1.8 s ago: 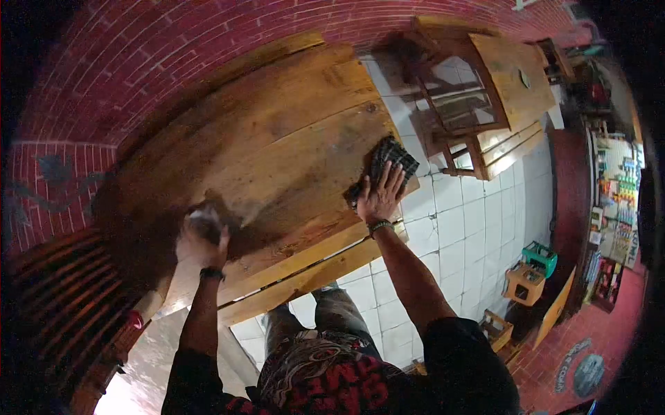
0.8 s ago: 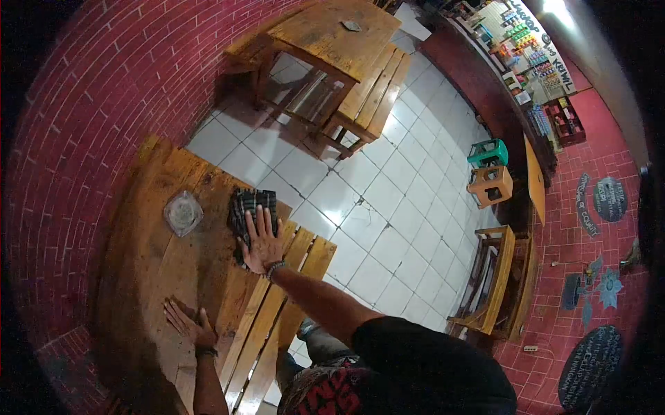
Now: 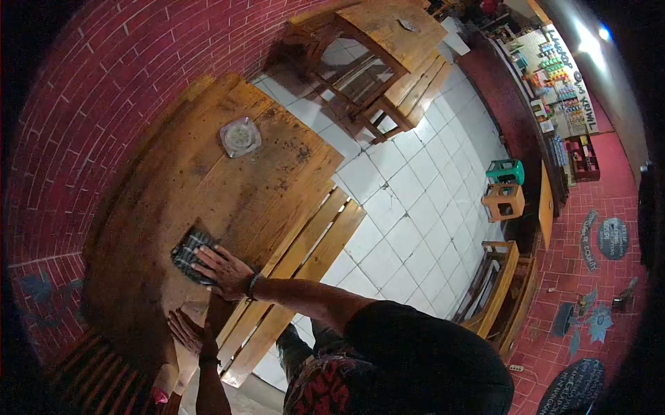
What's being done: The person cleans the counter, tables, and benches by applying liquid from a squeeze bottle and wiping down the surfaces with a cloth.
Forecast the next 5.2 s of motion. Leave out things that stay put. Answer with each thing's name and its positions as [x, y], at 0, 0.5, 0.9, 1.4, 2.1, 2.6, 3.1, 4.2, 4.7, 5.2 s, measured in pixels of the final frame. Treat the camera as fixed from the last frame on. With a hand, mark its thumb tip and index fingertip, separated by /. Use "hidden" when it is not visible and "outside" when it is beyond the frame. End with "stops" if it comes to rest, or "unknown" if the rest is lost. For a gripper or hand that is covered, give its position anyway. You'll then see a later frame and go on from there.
dark plaid cloth: [196, 254] [218, 221] [141, 267] [174, 188] [127, 230] [167, 231] [112, 345] [172, 281] [152, 378] [179, 259]
squeeze bottle with pink cap: [164, 382] [164, 382] [164, 382] [164, 382] [164, 382] [164, 382] [164, 382] [164, 382] [181, 411] outside
left hand: [204, 320]/[177, 311] [201, 318]/[169, 310] [204, 320]/[164, 316] [198, 318]/[166, 311] [195, 318]/[167, 312] [194, 318]/[168, 310] [197, 321]/[182, 311] [195, 374]/[187, 381] [185, 397]/[177, 407] [237, 411]/outside
right hand: [207, 288]/[194, 262] [224, 252]/[218, 222] [160, 288]/[147, 270] [177, 211]/[170, 187] [142, 253]/[130, 235] [178, 254]/[168, 231] [130, 354]/[116, 353] [187, 299]/[171, 278] [169, 381]/[154, 382] [184, 281]/[175, 265]

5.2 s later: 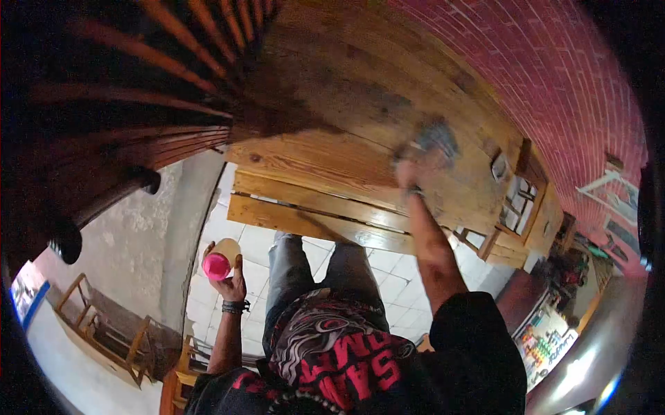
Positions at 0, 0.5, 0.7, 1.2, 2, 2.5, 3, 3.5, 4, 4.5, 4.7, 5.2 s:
dark plaid cloth: [433, 143] [394, 129] [465, 185] [465, 192] [383, 209] [331, 191] [339, 186] [252, 195] [309, 185] [407, 213] [431, 230] [433, 231]
squeeze bottle with pink cap: [221, 259] [288, 114] [315, 91] [319, 97] stops
left hand: [238, 254]/[211, 244] [292, 126]/[276, 110] [324, 101]/[293, 82] [287, 128]/[254, 105] [287, 122]/[258, 101] [283, 119]/[255, 95] [284, 125]/[267, 103] [290, 126]/[265, 104] [286, 123]/[261, 103] [274, 119]/[249, 99] [260, 116]/[241, 99] [323, 143]/[300, 119]
right hand: [402, 146]/[419, 135] [379, 156]/[391, 134] [446, 187]/[463, 179] [454, 191]/[468, 185] [364, 210]/[375, 201] [320, 213]/[327, 196] [326, 194]/[337, 181] [251, 217]/[251, 197] [296, 197]/[307, 181] [393, 214]/[406, 206] [423, 227]/[433, 228] [423, 229]/[435, 230]

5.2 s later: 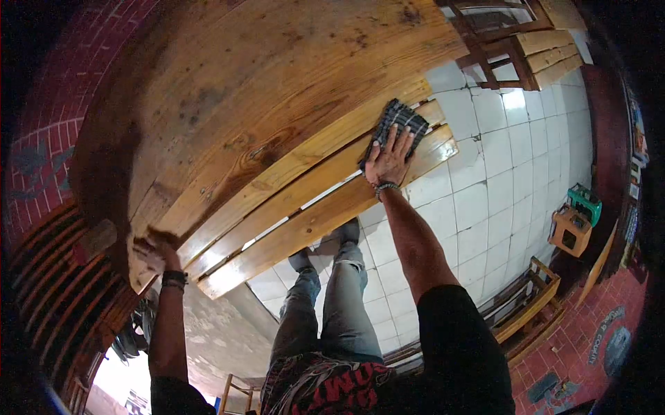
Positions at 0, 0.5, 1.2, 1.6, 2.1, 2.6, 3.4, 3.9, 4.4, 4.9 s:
dark plaid cloth: [398, 130] [364, 130] [346, 159] [435, 116] [404, 107] [252, 206] [409, 137] [421, 114] [291, 193] [201, 258]
left hand: [148, 228]/[129, 234] [279, 77]/[228, 58] [272, 78]/[227, 60] [271, 78]/[224, 63] [279, 78]/[227, 61] [286, 76]/[232, 57] [285, 76]/[229, 59] [286, 80]/[233, 60] [309, 224]/[282, 177] [223, 268]/[198, 268]
right hand: [378, 142]/[398, 125] [370, 147]/[364, 124] [356, 190]/[349, 166] [399, 124]/[415, 108] [384, 134]/[392, 112] [258, 224]/[244, 211] [381, 145]/[395, 128] [396, 135]/[410, 116] [286, 200]/[283, 175] [210, 269]/[194, 258]

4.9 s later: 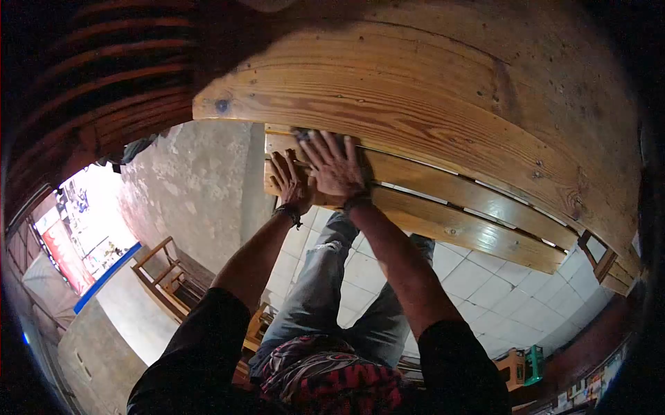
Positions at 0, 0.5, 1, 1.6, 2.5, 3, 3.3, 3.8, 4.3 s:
dark plaid cloth: [317, 148] [495, 194] [605, 168] [190, 76] [453, 370] [461, 400] [494, 396] [502, 390] [557, 381]
squeeze bottle with pink cap: [268, 3] [268, 3] [268, 3] [226, 227] [371, 310] [527, 363] [564, 347] [614, 342] hidden
left hand: [315, 173]/[285, 148] [313, 175]/[289, 147] [301, 14]/[225, 2] [229, 239]/[206, 217] [400, 390]/[397, 375] [509, 410]/[520, 400] [550, 383]/[562, 372] [602, 367]/[611, 354] unknown
right hand: [314, 168]/[308, 139] [475, 214]/[485, 194] [597, 188]/[608, 169] [206, 108]/[188, 72] [463, 375]/[458, 362] [467, 408]/[475, 394] [494, 402]/[501, 393] [508, 389]/[510, 384] [560, 382]/[563, 376]

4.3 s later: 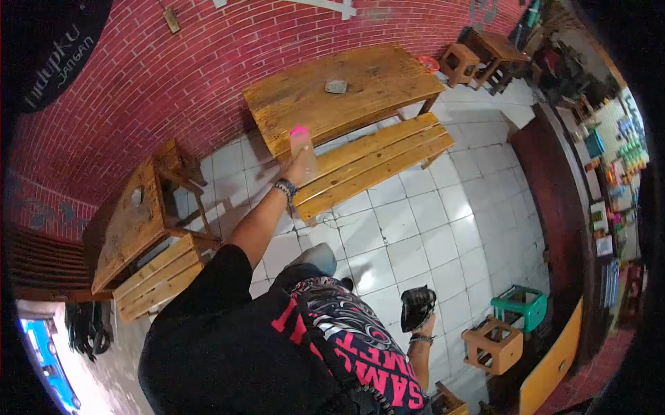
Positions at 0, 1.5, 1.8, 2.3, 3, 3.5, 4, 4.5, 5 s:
dark plaid cloth: [418, 308] [436, 134] [447, 125] [433, 108] [397, 88] [370, 79] [370, 76] [360, 103] [346, 58]
squeeze bottle with pink cap: [302, 151] [402, 70] [390, 71] [390, 85] [281, 112] stops
square glass ashtray: [336, 87] [336, 87] [336, 87] [336, 87] [336, 87] [336, 87] [330, 91] [310, 99] [309, 101]
left hand: [305, 152]/[302, 151] [404, 69]/[401, 77] [391, 70]/[390, 77] [393, 84]/[388, 91] [288, 120]/[274, 123] [320, 114]/[298, 118] [342, 93]/[317, 90] [322, 100]/[299, 99] [320, 102]/[298, 101]
right hand: [428, 302]/[419, 295] [444, 123]/[431, 130] [451, 115]/[440, 120] [437, 100]/[426, 103] [396, 83]/[392, 85] [370, 85]/[366, 79] [366, 83]/[366, 75] [367, 110]/[359, 101] [344, 64]/[343, 57]

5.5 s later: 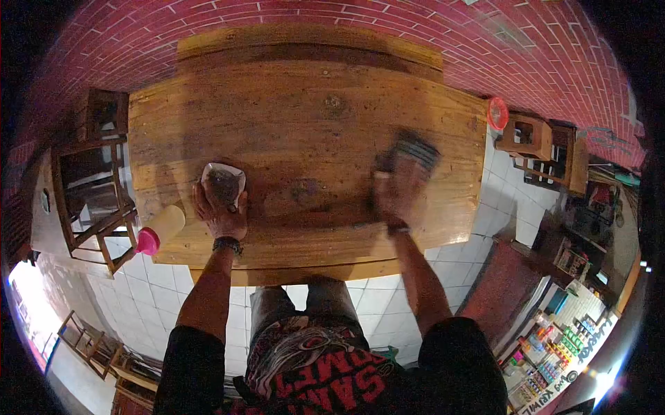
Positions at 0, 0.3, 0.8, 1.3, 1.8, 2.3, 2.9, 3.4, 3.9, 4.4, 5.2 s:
dark plaid cloth: [408, 163] [309, 89] [475, 168] [362, 148] [440, 218] [297, 193] [390, 93] [387, 80] [459, 224] stops
square glass ashtray: [222, 186] [221, 186] [217, 185] [222, 183] [223, 183] [224, 184] [223, 184] [218, 184] [256, 171] [446, 129] [447, 128]
left hand: [241, 193]/[203, 179] [242, 194]/[202, 179] [234, 193]/[196, 181] [245, 190]/[201, 177] [246, 190]/[199, 177] [246, 192]/[198, 179] [246, 191]/[199, 176] [239, 191]/[196, 179] [275, 181]/[234, 156] [450, 146]/[444, 106] [194, 238]/[168, 246]
right hand: [382, 176]/[402, 159] [296, 113]/[306, 80] [465, 167]/[482, 164] [335, 169]/[356, 144] [424, 221]/[445, 210] [294, 222]/[296, 194] [358, 105]/[378, 83] [373, 94]/[380, 73] [448, 220]/[463, 215] [450, 221]/[465, 215] [443, 217]/[461, 212]

